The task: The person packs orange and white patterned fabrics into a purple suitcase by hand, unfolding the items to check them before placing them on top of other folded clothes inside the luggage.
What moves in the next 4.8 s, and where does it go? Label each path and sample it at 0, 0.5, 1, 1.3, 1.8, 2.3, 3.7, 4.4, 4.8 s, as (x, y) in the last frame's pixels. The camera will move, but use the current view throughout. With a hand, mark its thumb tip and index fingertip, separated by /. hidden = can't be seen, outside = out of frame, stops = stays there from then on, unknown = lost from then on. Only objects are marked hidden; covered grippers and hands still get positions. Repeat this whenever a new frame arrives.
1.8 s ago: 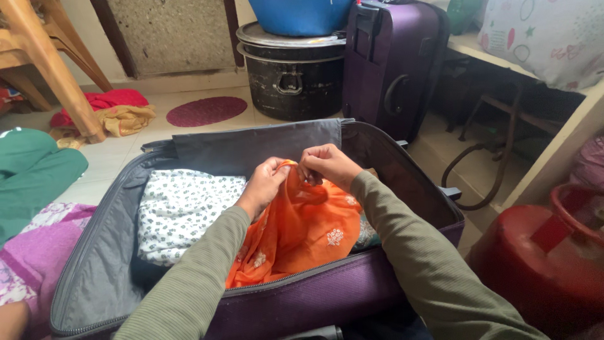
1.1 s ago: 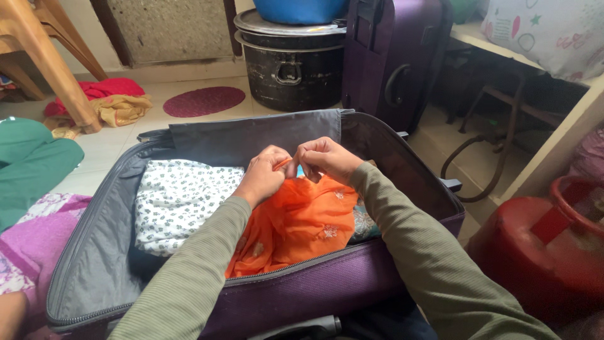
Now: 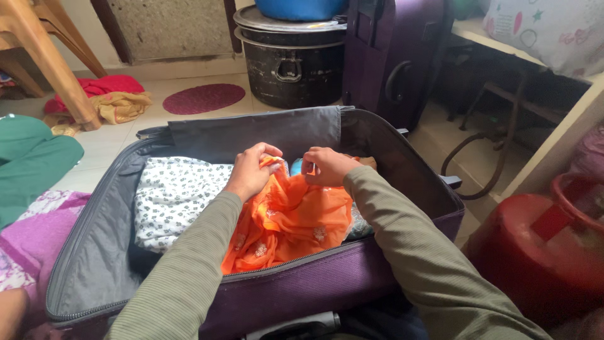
left hand: (278, 164)/(277, 154) (273, 179)/(275, 173) (273, 170)/(276, 162) (271, 171)/(271, 155) (280, 177)/(270, 156) (278, 169)/(281, 167) (273, 169)/(278, 164) (276, 174)/(279, 169) (277, 172)/(277, 168)
right hand: (308, 179)/(309, 174) (310, 158)/(308, 157) (339, 119)/(341, 112) (298, 169)/(297, 166) (282, 173)/(282, 167) (296, 161)/(295, 157) (295, 152)/(293, 164) (288, 164)/(288, 159) (302, 157)/(304, 155)

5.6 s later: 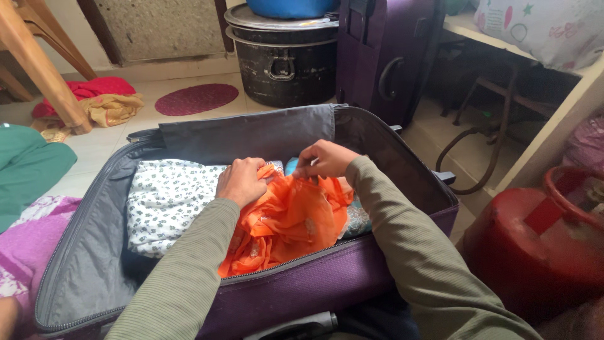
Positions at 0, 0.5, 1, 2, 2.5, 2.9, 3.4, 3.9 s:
left hand: (275, 178)/(267, 170) (280, 185)/(282, 179) (270, 161)/(278, 160) (256, 145)/(254, 147) (250, 141)/(259, 148) (249, 139)/(261, 145) (256, 141)/(266, 147) (244, 139)/(255, 143)
right hand: (295, 175)/(300, 176) (290, 160)/(288, 161) (310, 162)/(311, 156) (285, 168)/(291, 164) (295, 161)/(295, 155) (285, 182)/(286, 177) (287, 175)/(287, 173) (295, 146)/(291, 145)

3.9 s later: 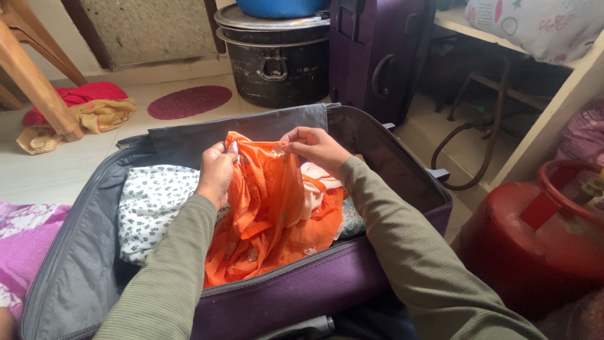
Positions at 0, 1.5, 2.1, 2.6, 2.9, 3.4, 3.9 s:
left hand: (234, 142)/(246, 146) (241, 143)/(253, 150) (243, 147)/(254, 156) (238, 150)/(248, 158) (240, 149)/(248, 157) (242, 144)/(251, 150) (239, 143)/(248, 146)
right hand: (286, 147)/(283, 146) (282, 155)/(281, 152) (275, 159)/(276, 160) (282, 150)/(284, 152) (289, 161)/(287, 163) (306, 123)/(302, 126) (291, 158)/(288, 161)

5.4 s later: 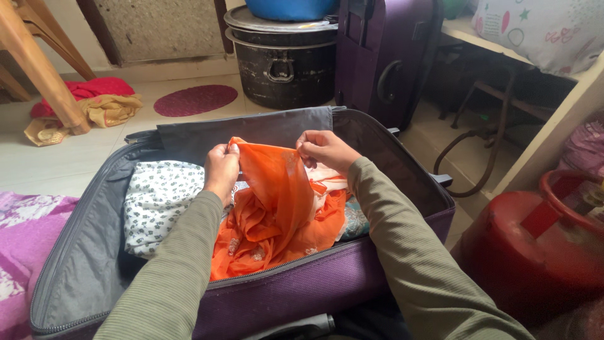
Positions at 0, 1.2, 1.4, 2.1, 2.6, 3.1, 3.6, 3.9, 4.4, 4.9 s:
orange and white patterned fabric: (277, 210) (279, 208) (279, 205) (281, 211) (278, 211) (249, 196) (230, 216) (224, 207) (230, 206) (249, 213)
left hand: (236, 144)/(242, 150) (248, 141)/(245, 137) (251, 164)/(244, 132) (261, 165)/(268, 140) (273, 149)/(274, 160) (86, 112)/(103, 115) (60, 120)/(62, 128) (45, 117)/(47, 122) (65, 122)/(69, 126) (154, 135)/(146, 132)
right hand: (301, 146)/(299, 151) (299, 161)/(297, 154) (303, 156)/(300, 149) (306, 141)/(295, 143) (291, 151)/(292, 157) (309, 146)/(311, 140) (299, 159)/(300, 165) (317, 203)/(313, 185) (307, 141)/(308, 143) (349, 139)/(348, 138)

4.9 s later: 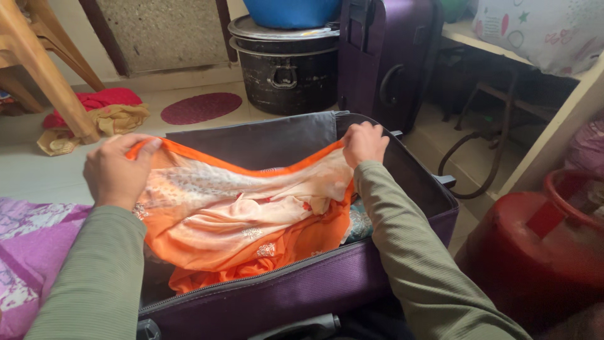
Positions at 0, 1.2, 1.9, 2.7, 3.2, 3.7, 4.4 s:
orange and white patterned fabric: (250, 215) (267, 225) (255, 205) (270, 206) (256, 191) (280, 216) (283, 190)
left hand: (156, 141)/(148, 138) (264, 175)/(259, 173) (177, 153)/(165, 151) (240, 170)/(234, 164) (151, 129)/(171, 123) (246, 186)/(240, 179) (209, 141)/(208, 138)
right hand: (347, 141)/(347, 139) (282, 170)/(284, 168) (358, 118)/(363, 125) (330, 124)/(333, 126) (348, 119)/(351, 126) (324, 136)/(324, 130) (340, 125)/(338, 118)

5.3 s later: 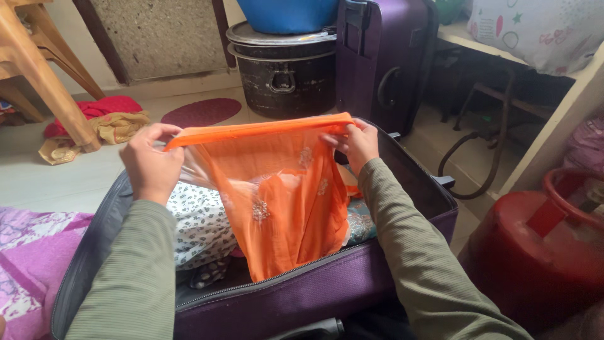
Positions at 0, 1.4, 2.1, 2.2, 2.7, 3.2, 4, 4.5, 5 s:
orange and white patterned fabric: (278, 194) (256, 216) (264, 209) (271, 217) (284, 227) (284, 219) stops
left hand: (178, 143)/(179, 129) (45, 150)/(62, 145) (91, 136)/(104, 131) (150, 161)/(153, 144) (263, 195)/(257, 182) (237, 176)/(237, 166) (271, 183)/(263, 177) (267, 180)/(265, 175) (267, 175)/(267, 176)
right hand: (350, 123)/(340, 116) (381, 116)/(371, 114) (352, 122)/(351, 126) (338, 147)/(339, 147) (262, 219)/(269, 207) (310, 161)/(310, 161) (293, 188)/(264, 167) (287, 168)/(276, 161) (288, 162)/(289, 162)

